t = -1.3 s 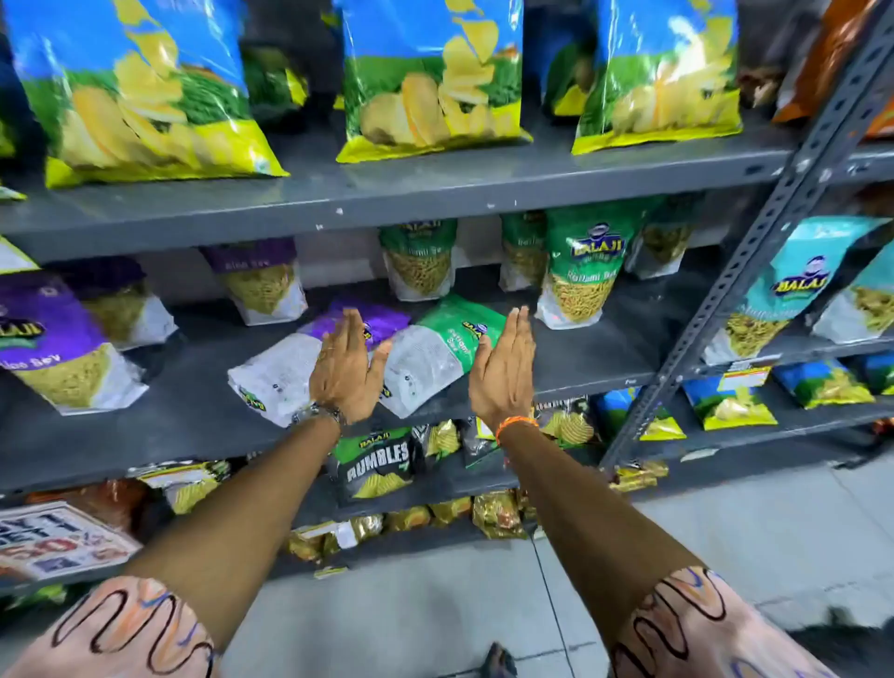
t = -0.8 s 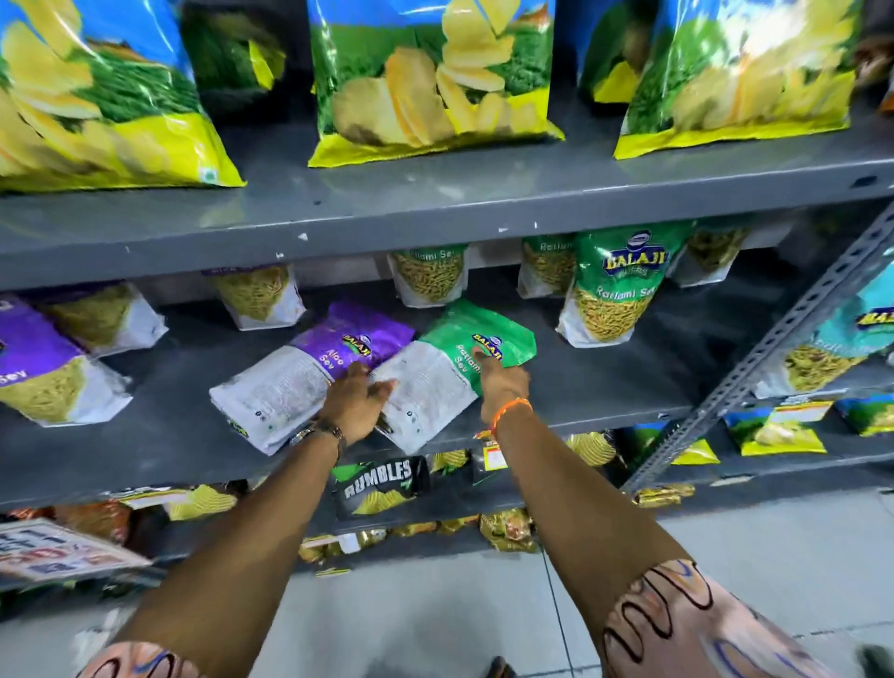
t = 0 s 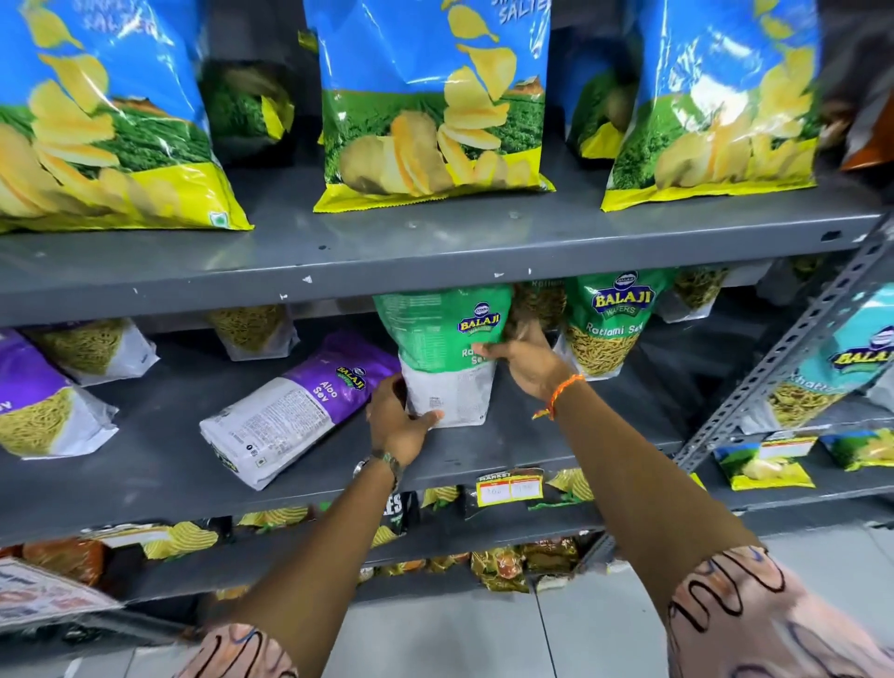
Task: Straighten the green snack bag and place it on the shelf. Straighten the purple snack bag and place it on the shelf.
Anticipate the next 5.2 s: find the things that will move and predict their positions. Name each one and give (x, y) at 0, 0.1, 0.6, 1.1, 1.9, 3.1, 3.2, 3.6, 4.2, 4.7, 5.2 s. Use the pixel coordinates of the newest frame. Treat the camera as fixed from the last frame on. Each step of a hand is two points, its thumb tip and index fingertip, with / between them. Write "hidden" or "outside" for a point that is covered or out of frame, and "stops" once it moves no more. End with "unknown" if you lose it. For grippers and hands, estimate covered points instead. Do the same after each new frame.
purple Balaji Aloo Sev bag: (298, 408) (298, 408) (298, 408) (298, 408) (306, 407) (237, 373) (227, 381) (225, 380) (221, 374) (217, 378) (194, 410)
left hand: (444, 418)/(407, 387) (435, 420)/(392, 390) (406, 337)/(423, 345) (492, 428)/(432, 386) (246, 399)/(249, 405) (178, 405)/(195, 415) (156, 378)/(211, 386) (132, 405)/(155, 398) (201, 449)/(179, 396) (197, 461)/(194, 430) (182, 506)/(175, 473)
right hand: (474, 357)/(481, 321) (483, 385)/(481, 336) (466, 439)/(463, 393) (476, 374)/(454, 339) (328, 421)/(343, 414) (242, 430)/(240, 389) (231, 457)/(217, 412) (272, 408)/(279, 365) (228, 442)/(255, 381) (214, 444)/(244, 400) (191, 491)/(230, 443)

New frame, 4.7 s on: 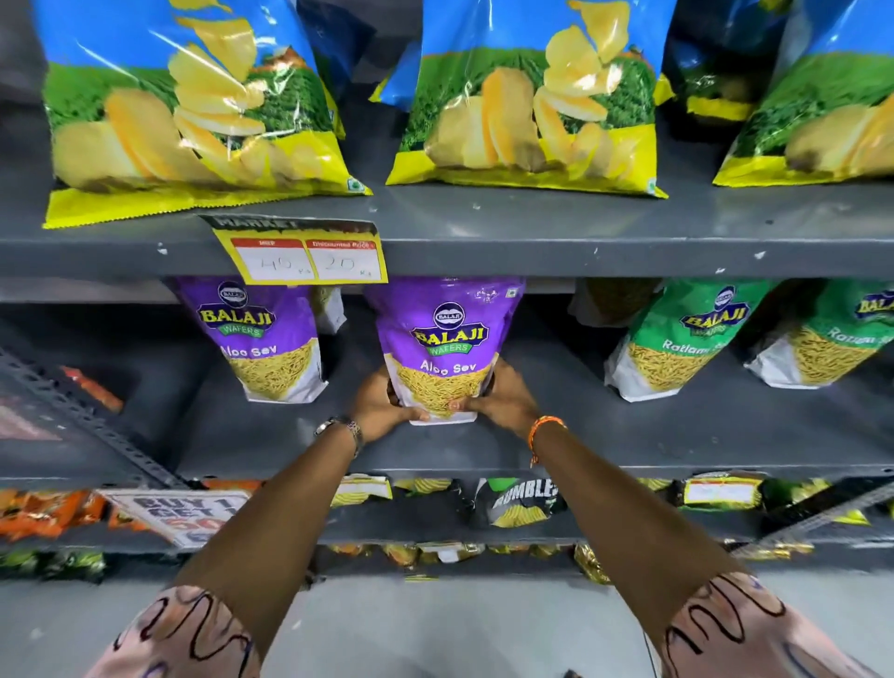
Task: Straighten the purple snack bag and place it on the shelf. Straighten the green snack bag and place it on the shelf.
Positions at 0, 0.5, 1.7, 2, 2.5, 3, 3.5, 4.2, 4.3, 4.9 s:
green Balaji Ratlami Sev bag: (684, 334) (684, 334) (684, 334) (684, 334) (684, 334) (684, 334) (684, 334) (677, 334) (672, 333) (694, 370)
purple Balaji Aloo Sev bag: (443, 344) (440, 376) stops
purple Balaji Aloo Sev bag: (260, 337) (260, 337) (277, 325) (289, 328) (279, 368) (261, 372) (247, 403) stops
left hand: (428, 423)/(410, 392) (425, 465)/(403, 431) (266, 403)/(218, 350) (273, 394)/(231, 353) (245, 460)/(201, 412) (223, 475)/(199, 429) (444, 492)/(433, 450) (672, 394)/(634, 355) (648, 395)/(623, 356) (650, 443)/(619, 402)
right hand: (450, 408)/(464, 369) (444, 451)/(464, 409) (272, 409)/(317, 352) (294, 391)/(313, 348) (272, 440)/(290, 392) (278, 457)/(297, 402) (622, 484)/(614, 447) (702, 397)/(698, 342) (692, 397)/(693, 348) (692, 443)/(699, 391)

